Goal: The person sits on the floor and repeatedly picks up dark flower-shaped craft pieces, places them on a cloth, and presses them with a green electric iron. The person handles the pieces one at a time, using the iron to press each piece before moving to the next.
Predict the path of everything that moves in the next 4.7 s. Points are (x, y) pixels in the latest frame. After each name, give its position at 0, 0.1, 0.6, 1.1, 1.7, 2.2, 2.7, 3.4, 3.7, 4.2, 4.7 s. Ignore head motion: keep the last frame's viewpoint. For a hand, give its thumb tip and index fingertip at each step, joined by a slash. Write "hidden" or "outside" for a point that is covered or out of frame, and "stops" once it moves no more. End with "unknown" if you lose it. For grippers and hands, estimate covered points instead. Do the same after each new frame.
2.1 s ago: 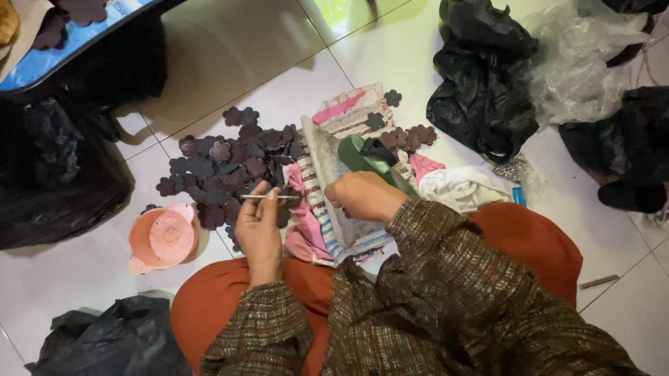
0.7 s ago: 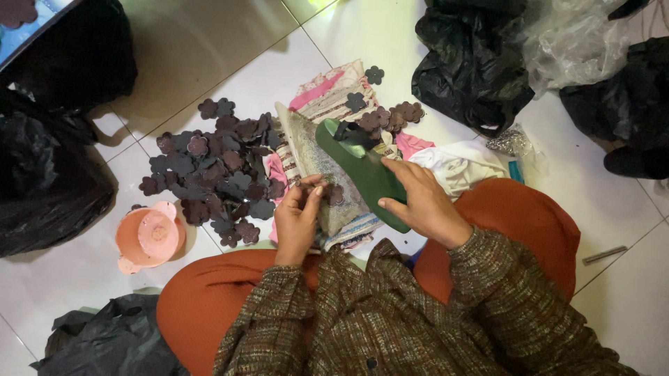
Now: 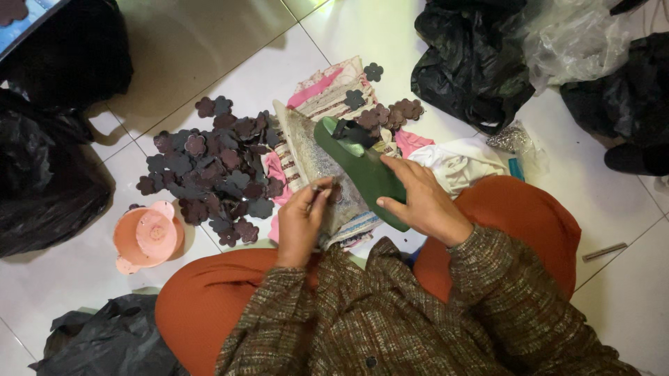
green iron-like pressing tool: (362, 172) (361, 169) (365, 165) (369, 205) (585, 232) (425, 188) (366, 201) (382, 173) (356, 171) (355, 177) (355, 177)
thin metal nail punch: (322, 187) (330, 191) (340, 188) (343, 184) (347, 180) hidden hidden (352, 184) (349, 191) (343, 204) (213, 207)
dark flower-shaped piece: (333, 193) (333, 193) hidden hidden hidden hidden hidden hidden hidden (359, 195) (384, 170)
left hand: (328, 196)/(330, 181) (332, 197)/(337, 183) (341, 190)/(342, 180) (341, 189)/(344, 185) (345, 187)/(348, 179) (346, 186)/(348, 176) (345, 187)/(344, 181) (349, 188)/(350, 177) (352, 192)/(355, 179) (352, 204)/(351, 193) (213, 207)/(212, 196)
right hand: (381, 204)/(385, 156) (370, 215)/(388, 153) (383, 219)/(399, 152) (388, 254)/(409, 195) (450, 272)/(469, 201) (423, 271)/(443, 209) (393, 253)/(414, 183) (389, 228)/(418, 168) (376, 209)/(401, 154) (368, 197)/(365, 196) (398, 178)/(394, 179)

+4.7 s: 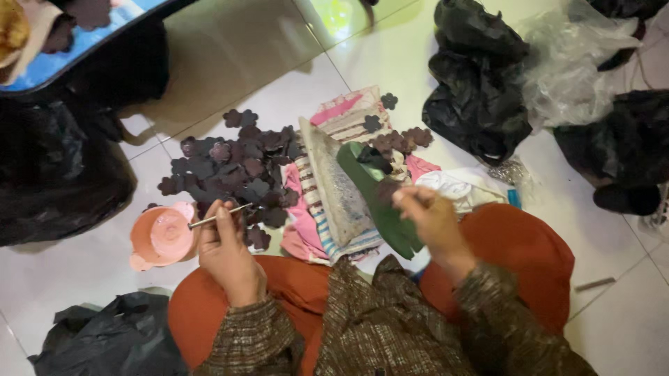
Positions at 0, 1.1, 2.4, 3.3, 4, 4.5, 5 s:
green iron-like pressing tool: (374, 193) (374, 193) (374, 196) (373, 195) (369, 188) (537, 272) (376, 220)
thin metal nail punch: (221, 215) (224, 212) (317, 197) (322, 201) (342, 209) (349, 204) (350, 204)
dark flower-shaped piece: hidden (290, 203) (344, 207) (344, 207) (344, 207) hidden hidden
left hand: (221, 214)/(220, 204) (221, 210)/(219, 200) (325, 203)/(327, 196) (328, 207)/(330, 197) (344, 214)/(350, 205) (344, 211)/(346, 204) (344, 212)/(342, 207)
right hand: (401, 201)/(396, 202) (292, 213)/(293, 206) (383, 221)/(394, 183) (382, 223)/(393, 183) (382, 238)/(398, 178) (416, 288)/(455, 224) (388, 274)/(408, 208)

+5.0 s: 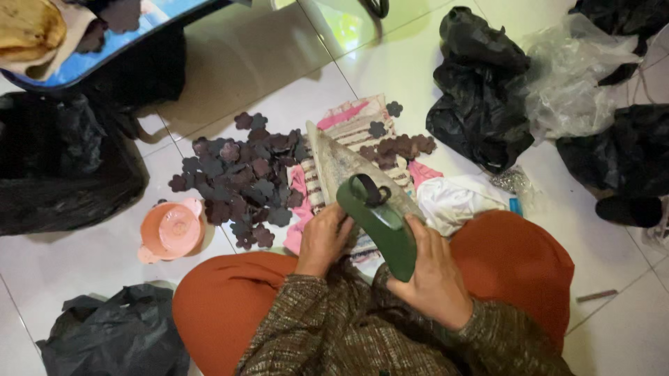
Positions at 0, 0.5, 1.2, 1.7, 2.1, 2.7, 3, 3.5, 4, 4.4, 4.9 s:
green iron-like pressing tool: (379, 223) (543, 261) (406, 228) (462, 260) (385, 183) stops
thin metal nail punch: (354, 209) (355, 209) (356, 210) (357, 210) (355, 209) (344, 224) (314, 212) (249, 210) (338, 219) stops
dark flower-shaped piece: hidden hidden hidden hidden hidden (362, 220) (365, 223) (372, 218) (358, 228) stops
left hand: (348, 217)/(346, 212) (353, 212)/(353, 203) (351, 215)/(351, 214) (355, 213)/(356, 205) (354, 212)/(356, 203) (353, 225)/(355, 215) (321, 211)/(322, 202) (255, 209)/(261, 201) (350, 231)/(352, 218) stops
right hand: (390, 279)/(412, 214) (415, 291)/(435, 243) (391, 271)/(417, 225) (403, 286)/(419, 242) (389, 238)/(417, 181) (371, 225)/(372, 219) (372, 226)/(372, 225) (386, 224)/(379, 224) (370, 227)/(369, 225) stops

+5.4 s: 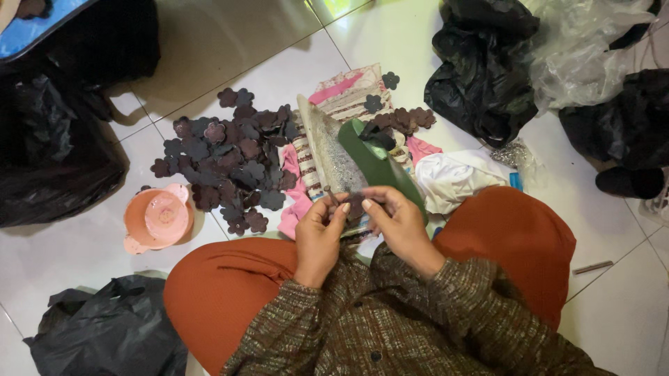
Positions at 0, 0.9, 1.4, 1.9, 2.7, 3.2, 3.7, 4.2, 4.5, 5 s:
green iron-like pressing tool: (379, 166) (374, 168) (369, 162) (369, 162) (369, 163) (407, 169) (374, 208) (470, 202) (381, 201) (376, 159)
thin metal nail punch: (332, 197) (316, 187) (319, 187) (322, 188) (346, 192) hidden hidden hidden hidden (345, 194)
dark flower-shaped piece: (354, 206) (346, 195) (346, 195) (346, 195) (346, 195) hidden hidden hidden hidden hidden
left hand: (347, 206)/(346, 196) (327, 189)/(329, 182) (329, 190)/(330, 185) (331, 191)/(332, 185) (348, 197)/(348, 185) (349, 197)/(352, 188) (349, 205)/(344, 200) (352, 198)/(355, 187) (352, 198)/(351, 191) (350, 197)/(350, 185)
right hand: (367, 207)/(366, 195) (388, 176)/(396, 162) (384, 175)/(391, 157) (384, 176)/(390, 158) (363, 209)/(392, 153) (407, 242)/(429, 183) (382, 255)/(405, 196) (412, 278)/(437, 224) (384, 246)/(404, 188) (373, 195)/(400, 150)

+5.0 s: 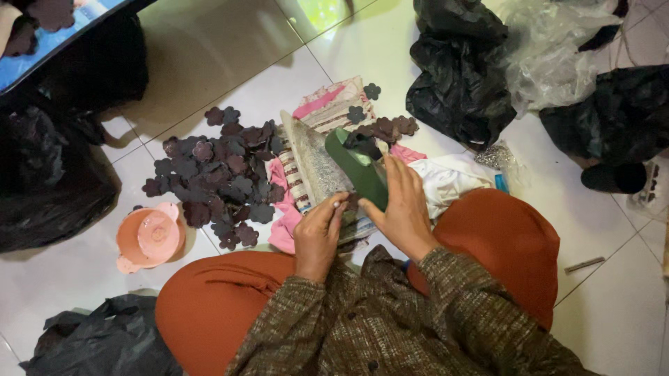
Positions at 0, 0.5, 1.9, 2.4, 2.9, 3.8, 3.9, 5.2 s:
green iron-like pressing tool: (359, 168) (365, 179) (365, 179) (365, 179) (365, 179) (361, 169) (361, 169) (367, 204)
thin metal nail punch: (338, 204) (327, 214) (196, 219) (204, 206) (306, 193) (311, 193) (311, 193) hidden
left hand: (343, 207)/(342, 195) (340, 213)/(337, 206) (192, 219)/(186, 208) (200, 203)/(197, 192) (311, 189)/(310, 180) (322, 194)/(323, 187) (323, 194)/(324, 187) (343, 205)/(340, 205)
right hand: (365, 203)/(389, 157) (359, 210)/(360, 210) (271, 192)/(277, 175) (326, 195)/(328, 192) (355, 221)/(353, 211) (365, 209)/(387, 167) (365, 209)/(387, 167) (379, 255)/(400, 188)

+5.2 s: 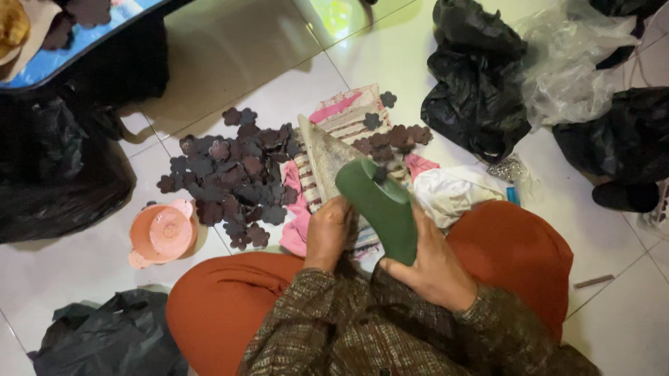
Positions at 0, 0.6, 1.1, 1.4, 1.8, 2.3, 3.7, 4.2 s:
green iron-like pressing tool: (379, 210) (542, 246) (400, 206) (431, 223) (473, 208) (395, 186) (375, 185) (375, 185)
thin metal nail punch: hidden (358, 197) hidden hidden hidden (355, 199) (227, 212) (220, 210)
left hand: (349, 210)/(347, 210) (358, 203)/(358, 193) (352, 205)/(353, 200) (354, 206)/(353, 199) (355, 206)/(356, 198) (354, 204)/(354, 198) (226, 210)/(220, 198) (216, 209)/(211, 199)
right hand: (385, 262)/(409, 196) (411, 280)/(415, 257) (407, 279)/(416, 235) (398, 268)/(419, 207) (418, 271)/(431, 231) (387, 237)/(417, 184) (393, 202)/(388, 204) (360, 173)/(358, 157)

